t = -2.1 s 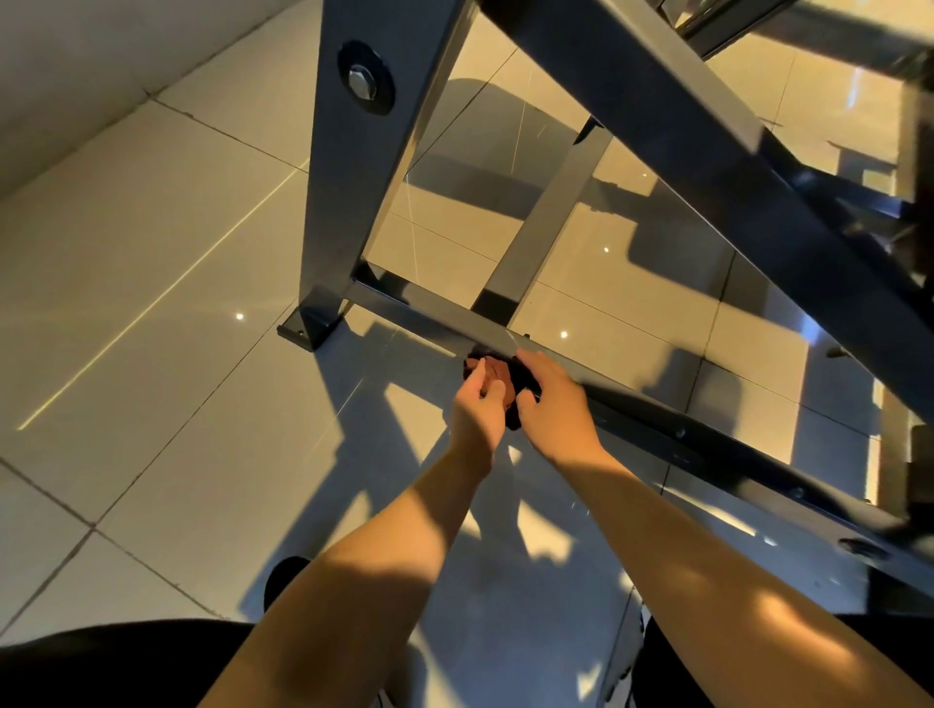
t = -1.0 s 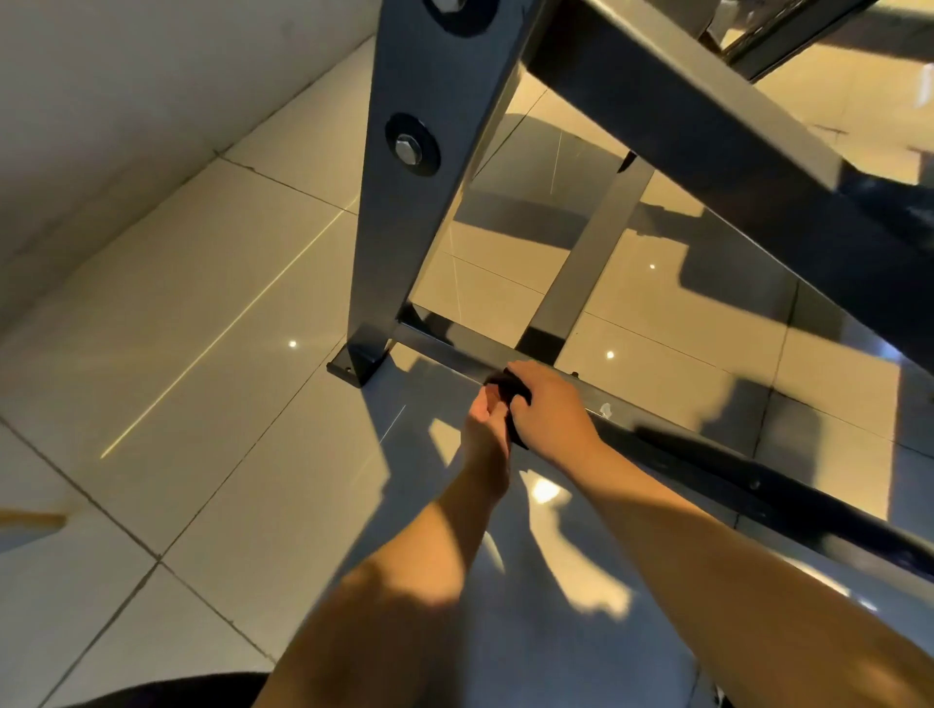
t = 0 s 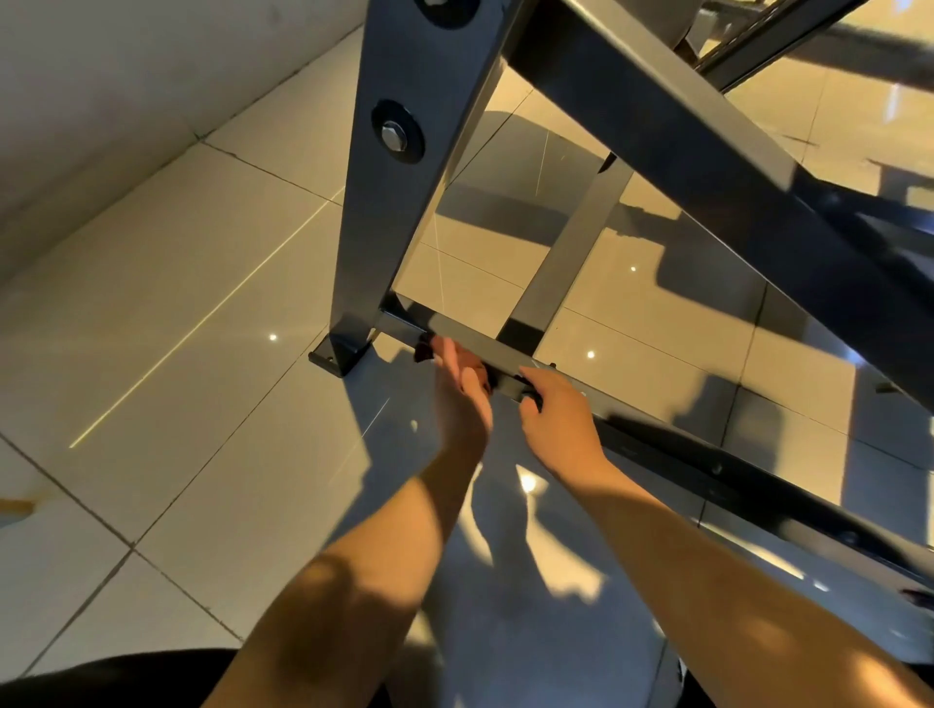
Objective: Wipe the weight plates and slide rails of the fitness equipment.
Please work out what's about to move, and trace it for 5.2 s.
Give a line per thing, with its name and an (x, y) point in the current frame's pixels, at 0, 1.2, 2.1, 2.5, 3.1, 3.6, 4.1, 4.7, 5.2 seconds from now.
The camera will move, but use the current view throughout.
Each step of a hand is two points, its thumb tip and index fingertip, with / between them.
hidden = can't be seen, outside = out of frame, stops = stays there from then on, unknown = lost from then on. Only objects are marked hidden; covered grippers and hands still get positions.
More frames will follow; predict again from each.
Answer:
dark reddish-brown cloth: (457, 361) (565, 384) (554, 383) (577, 393) (548, 378) (580, 391) (642, 430) (701, 468) (738, 494)
left hand: (465, 369)/(451, 339) (565, 420)/(588, 373) (555, 418)/(569, 373) (571, 430)/(587, 385) (544, 418)/(565, 376) (576, 424)/(600, 389) (633, 447)/(660, 415) (691, 492)/(720, 455) (735, 513)/(749, 473)
right hand: (531, 397)/(523, 365) (619, 454)/(616, 419) (639, 467)/(657, 431) (623, 463)/(638, 420) (612, 464)/(628, 418) (646, 480)/(658, 435) (702, 506)/(721, 463) (753, 534)/(771, 490) (767, 540)/(781, 495)

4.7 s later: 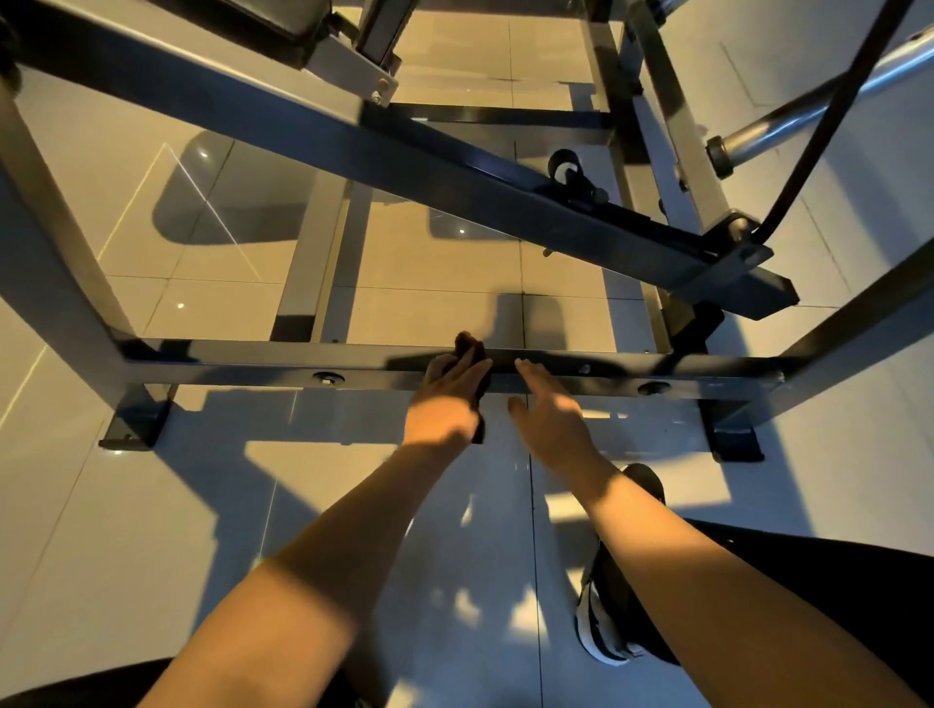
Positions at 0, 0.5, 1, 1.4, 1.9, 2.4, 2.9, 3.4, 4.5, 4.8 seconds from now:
dark reddish-brown cloth: (471, 371) (505, 377) (528, 377) (573, 386) (560, 380) (546, 383) (548, 381) (528, 366) (417, 381) (397, 385)
left hand: (471, 393)/(481, 354) (507, 393)/(507, 358) (520, 366)/(528, 348) (548, 372)/(551, 350) (519, 381)/(517, 361) (516, 385)/(516, 365) (517, 385)/(518, 365) (508, 383)/(512, 365) unknown
right hand: (513, 401)/(519, 362) (527, 400)/(529, 362) (539, 401)/(538, 361) (584, 386)/(581, 361) (568, 365)/(563, 356) (560, 377)/(558, 356) (559, 380)/(556, 359) (528, 388)/(529, 356) (437, 376)/(415, 355) (418, 398)/(394, 382)

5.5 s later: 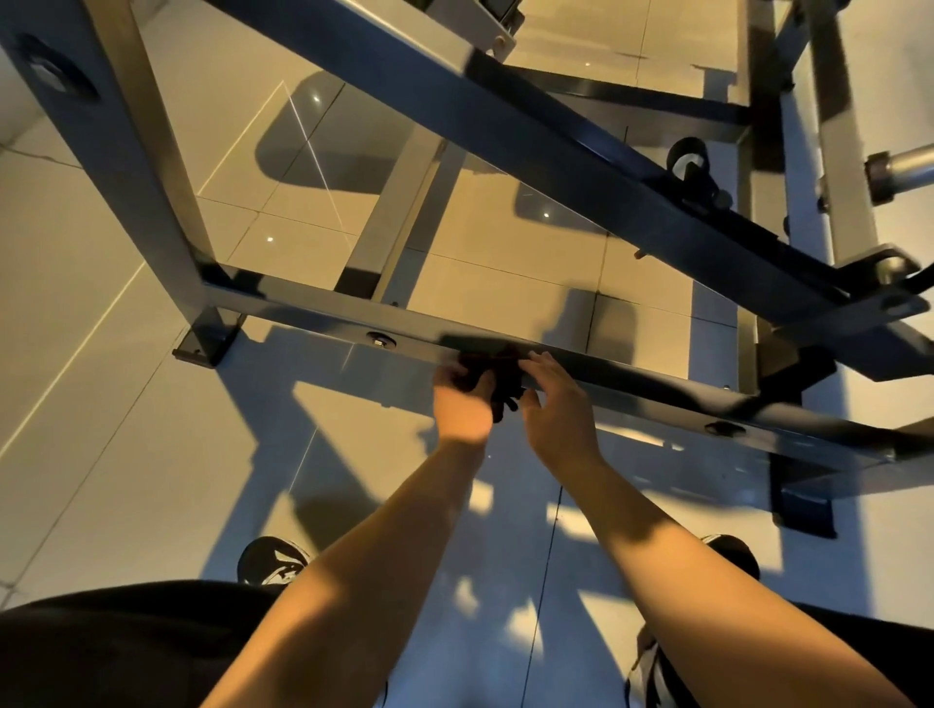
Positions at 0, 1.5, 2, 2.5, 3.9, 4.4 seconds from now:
dark reddish-brown cloth: (493, 380) (507, 384) (524, 380) (505, 381) (567, 403) (578, 403)
left hand: (486, 381)/(474, 377) (501, 384)/(497, 367) (517, 386)/(522, 372) (492, 378)/(476, 363) (560, 393)/(561, 384) (572, 401)/(567, 383)
right hand: (530, 389)/(522, 360) (537, 400)/(532, 365) (545, 397)/(539, 360) (575, 402)/(577, 368) (617, 420)/(624, 383) (616, 432)/(630, 387)

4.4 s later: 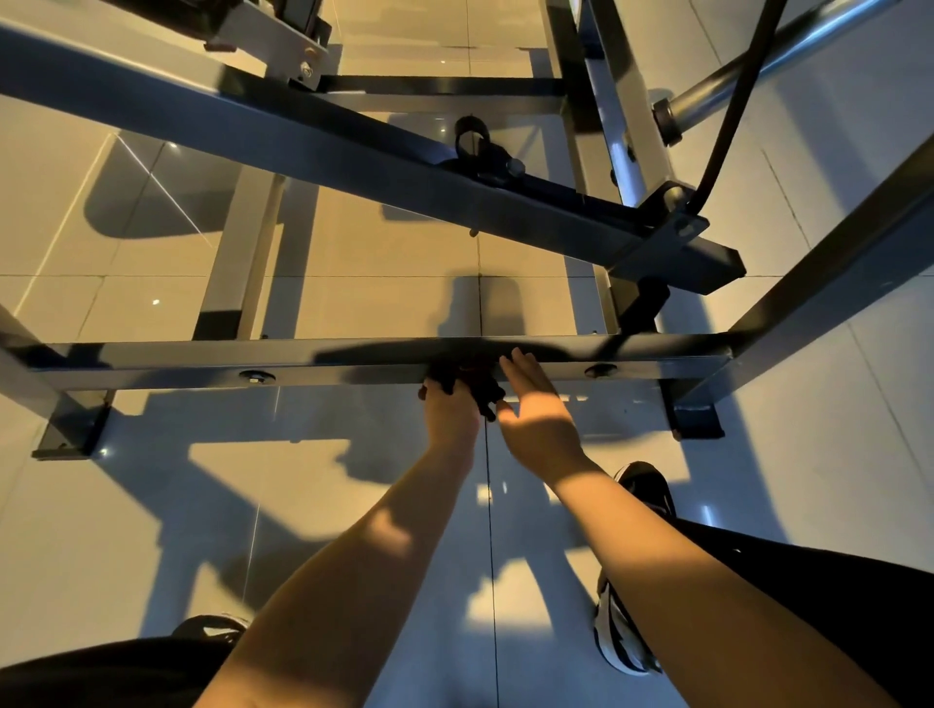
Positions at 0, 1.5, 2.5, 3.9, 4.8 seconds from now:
dark reddish-brown cloth: (468, 384) (458, 381) (485, 376) (597, 336) (684, 369)
left hand: (461, 383)/(455, 368) (450, 381)/(444, 369) (473, 379)/(479, 365) (580, 348)/(580, 348) (619, 365)/(624, 345)
right hand: (503, 401)/(507, 356) (485, 395)/(489, 352) (506, 392)/(505, 375) (603, 353)/(598, 336) (683, 378)/(677, 383)

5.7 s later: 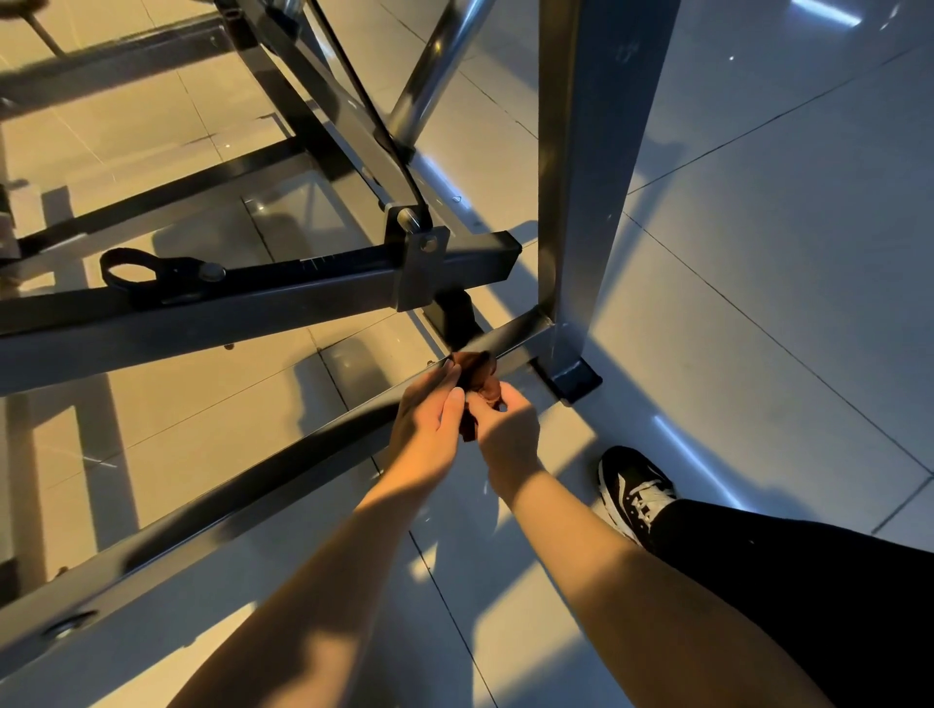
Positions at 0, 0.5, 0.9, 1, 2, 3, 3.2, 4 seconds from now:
dark reddish-brown cloth: (474, 382) (481, 366) (505, 358) (519, 355) (482, 377) (432, 440) (427, 467) (462, 525)
left hand: (453, 387)/(451, 361) (454, 391)/(452, 364) (456, 390)/(455, 364) (456, 392)/(455, 364) (470, 398)/(471, 369) (432, 409)/(437, 430) (412, 437)/(417, 466) (425, 466)/(428, 470)
right hand: (473, 394)/(464, 395) (484, 380)/(472, 359) (514, 355)/(500, 343) (525, 354)/(518, 337) (490, 377)/(476, 360) (445, 410)/(424, 425) (440, 444)/(425, 434) (489, 491)/(476, 464)

